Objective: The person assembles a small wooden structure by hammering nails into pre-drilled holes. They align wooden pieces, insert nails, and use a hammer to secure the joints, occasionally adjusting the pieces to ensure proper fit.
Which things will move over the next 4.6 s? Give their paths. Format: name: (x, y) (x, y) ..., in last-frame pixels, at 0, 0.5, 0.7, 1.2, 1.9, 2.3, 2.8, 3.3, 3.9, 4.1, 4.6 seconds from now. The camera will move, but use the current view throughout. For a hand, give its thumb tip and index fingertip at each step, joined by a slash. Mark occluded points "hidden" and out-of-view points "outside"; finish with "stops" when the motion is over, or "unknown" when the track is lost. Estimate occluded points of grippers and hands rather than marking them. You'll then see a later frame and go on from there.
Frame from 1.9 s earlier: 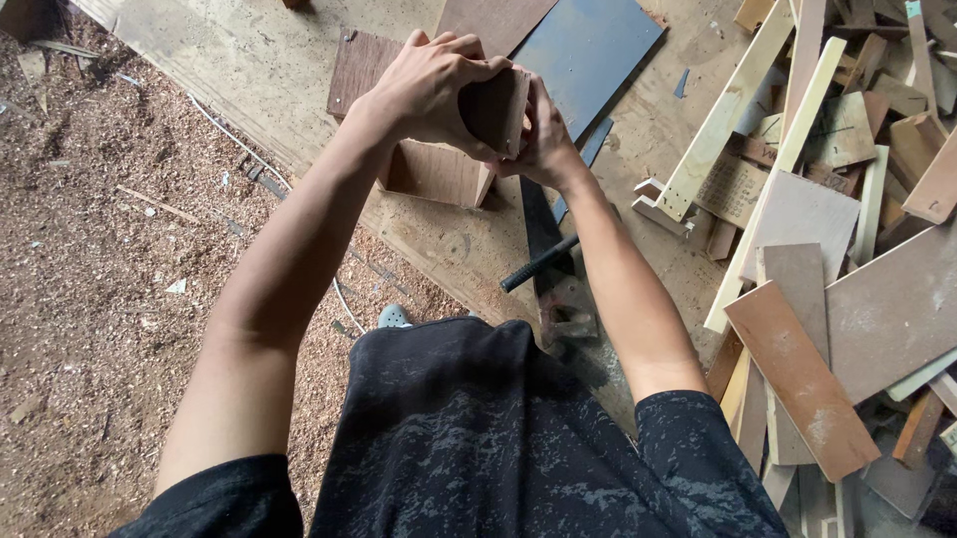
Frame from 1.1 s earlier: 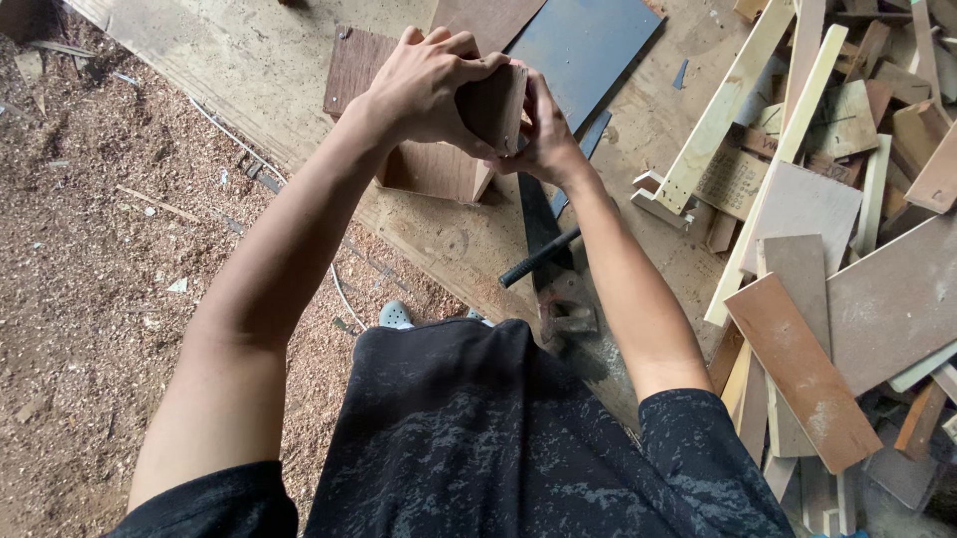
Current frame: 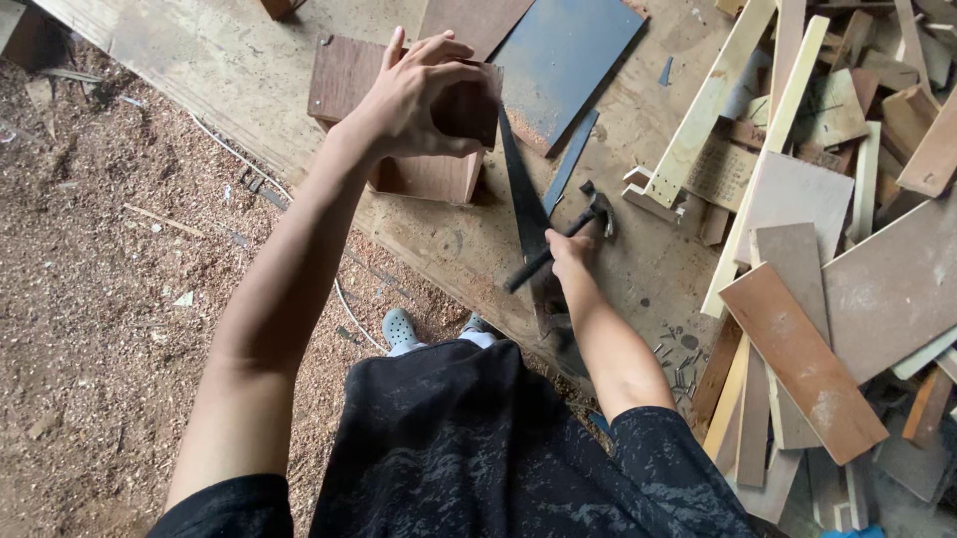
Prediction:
black claw hammer: (568, 235) (599, 153) (573, 96) (509, 81) stops
left hand: (471, 157)/(481, 77) (473, 157)/(481, 89) (476, 152)/(483, 85) (467, 152)/(482, 94) (463, 146)/(482, 87) (461, 143)/(484, 91) (464, 159)/(482, 103) (451, 142)/(470, 87) stops
right hand: (552, 233)/(575, 231) (553, 171)/(577, 159) (510, 167)/(546, 116) (465, 158)/(483, 86) (466, 153)/(483, 94) (467, 149)/(485, 89) (466, 163)/(485, 81) (456, 157)/(474, 77) (454, 142)/(475, 71) stops

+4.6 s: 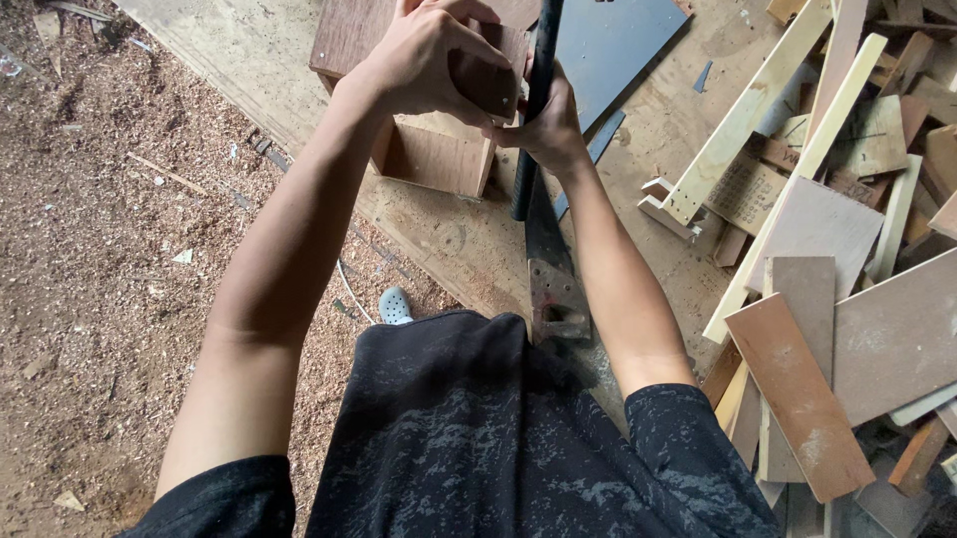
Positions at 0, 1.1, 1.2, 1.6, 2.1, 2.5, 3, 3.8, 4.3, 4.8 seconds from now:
left hand: (477, 130)/(503, 67) (480, 148)/(505, 96) (482, 145)/(506, 96) (483, 148)/(505, 93) (485, 157)/(504, 100) (485, 151)/(506, 95) stops
right hand: (478, 129)/(507, 54) (482, 152)/(514, 69) (479, 152)/(511, 73) (479, 152)/(512, 67) (483, 153)/(516, 68) stops

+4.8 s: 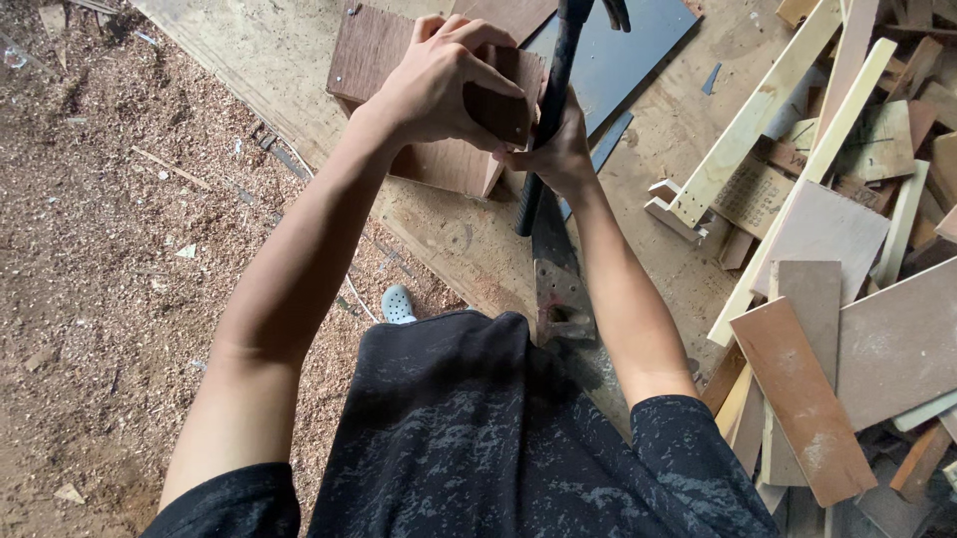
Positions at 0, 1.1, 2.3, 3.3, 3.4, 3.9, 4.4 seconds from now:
black claw hammer: (556, 87) (557, 94) (641, 126) (594, 183) (614, 173) (603, 180) (623, 163)
right hand: (490, 154)/(524, 78) (492, 159)/(530, 87) (617, 145)/(624, 154) (590, 205)/(602, 215) (613, 207)/(617, 208) (608, 209)/(604, 196) (628, 203)/(622, 205)

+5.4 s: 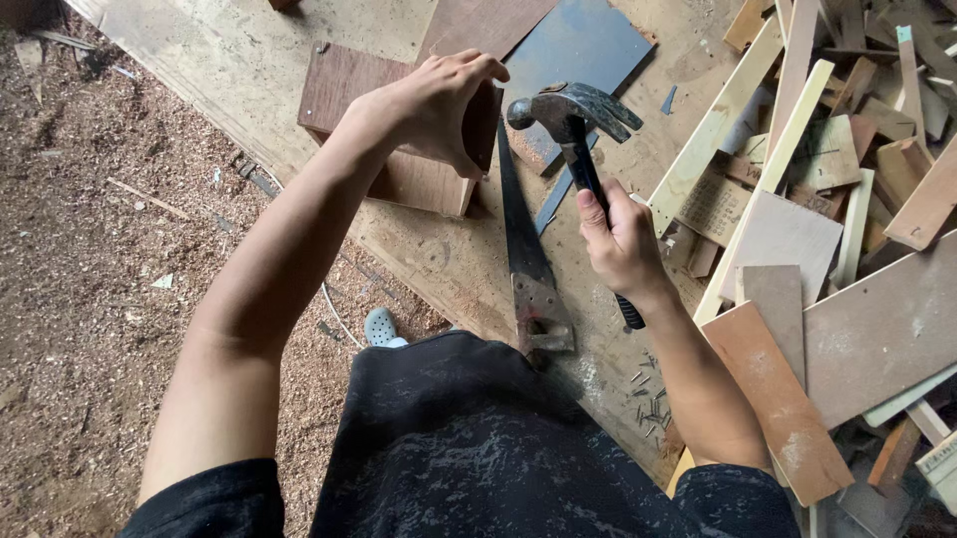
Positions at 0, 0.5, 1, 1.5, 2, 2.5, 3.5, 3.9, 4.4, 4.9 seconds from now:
black claw hammer: (586, 176) (568, 181) (572, 160) (565, 192) (561, 192) (554, 198) (606, 180) (569, 202) (616, 186) (613, 182)
right hand: (582, 194)/(584, 216) (567, 200)/(573, 223) (557, 182)/(559, 197) (564, 217)/(578, 221) (560, 214)/(568, 224) (559, 213)/(570, 217) (609, 213)/(600, 205) (570, 223)/(571, 213) (614, 220)/(608, 206) (612, 216)/(608, 204)

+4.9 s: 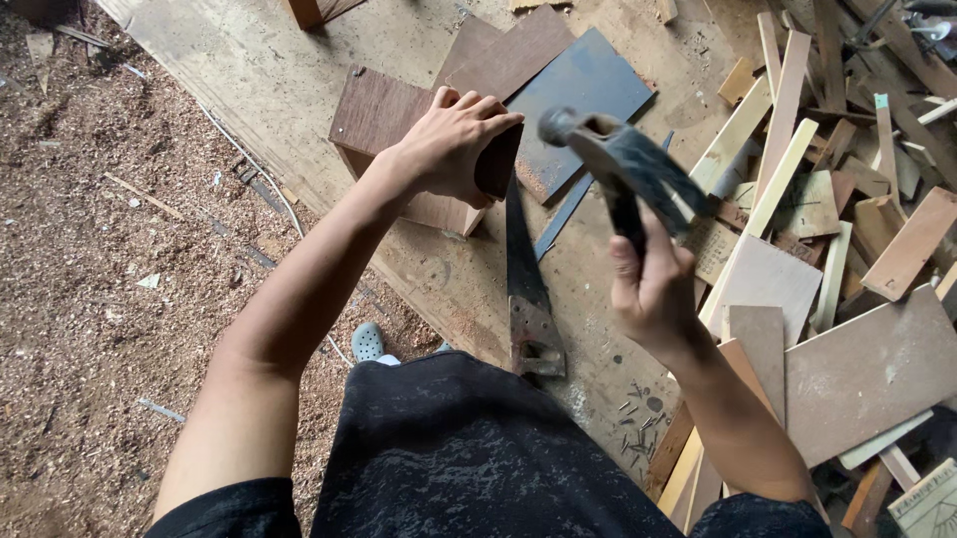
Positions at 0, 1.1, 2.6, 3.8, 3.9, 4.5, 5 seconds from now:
black claw hammer: (625, 212) (568, 214) (601, 186) (567, 218) (585, 205) (615, 183) (620, 190)
left hand: (481, 206)/(518, 115) (484, 211)/(519, 117) (486, 215)/(522, 123) (488, 217)/(524, 128) (486, 216)/(522, 130) (485, 216)/(520, 137) (504, 235)/(467, 208)
right hand: (624, 243)/(618, 233) (580, 227)/(582, 244) (594, 191)/(600, 220) (578, 226)/(586, 239) (591, 223)/(596, 231) (613, 210)/(619, 225) (617, 200)/(612, 228)

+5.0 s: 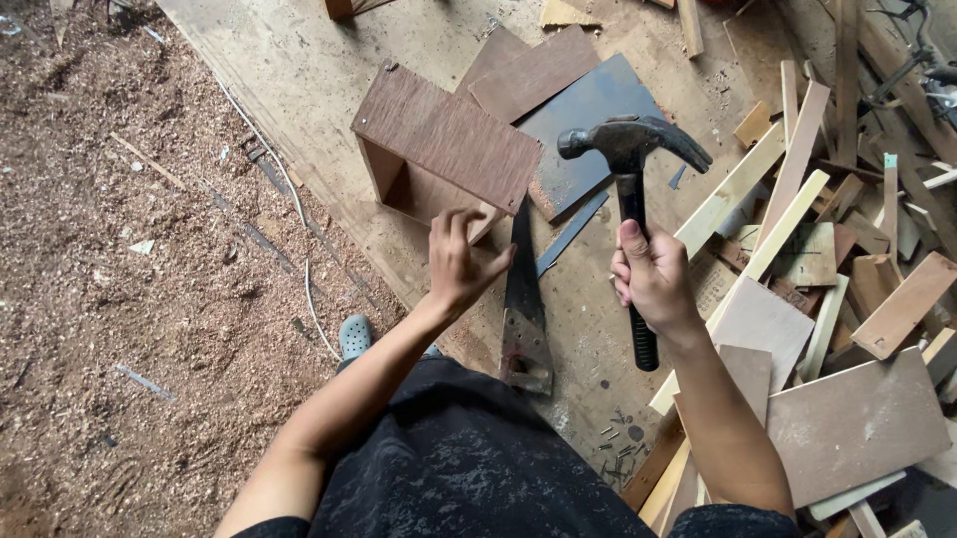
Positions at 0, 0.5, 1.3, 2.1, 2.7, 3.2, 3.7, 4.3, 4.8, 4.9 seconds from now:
black claw hammer: (632, 217) (618, 222) (551, 232) (616, 211) (604, 212) (584, 227) (608, 222) (613, 224) (651, 220) (610, 230)
left hand: (509, 245)/(476, 214) (489, 218)/(480, 219) stops
right hand: (629, 226)/(619, 253) (610, 236)/(606, 258) (551, 246)/(562, 264) (602, 240)/(605, 255) (603, 237)/(596, 254) (577, 254)/(585, 268) (610, 247)/(604, 262) (595, 249)/(596, 250) (626, 256)/(618, 256) (580, 255)/(582, 256)

